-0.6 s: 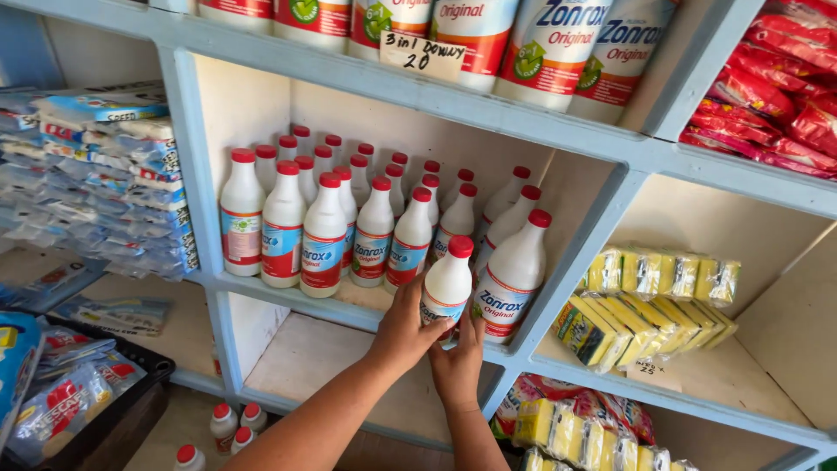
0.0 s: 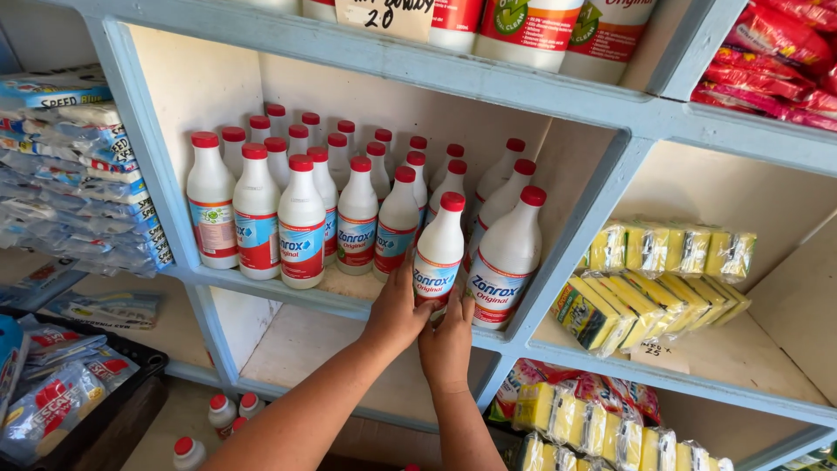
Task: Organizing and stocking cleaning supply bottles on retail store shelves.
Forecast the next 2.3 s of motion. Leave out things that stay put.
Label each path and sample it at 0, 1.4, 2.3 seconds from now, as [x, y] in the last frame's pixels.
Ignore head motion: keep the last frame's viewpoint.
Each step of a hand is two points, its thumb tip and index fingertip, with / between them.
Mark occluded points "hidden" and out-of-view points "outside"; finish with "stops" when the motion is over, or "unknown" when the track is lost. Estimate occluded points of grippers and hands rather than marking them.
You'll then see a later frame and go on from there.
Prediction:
left hand: [437, 305]/[413, 253] [406, 300]/[407, 289] [406, 301]/[406, 294]
right hand: [427, 310]/[451, 281] [416, 313]/[417, 301] [414, 317]/[411, 296]

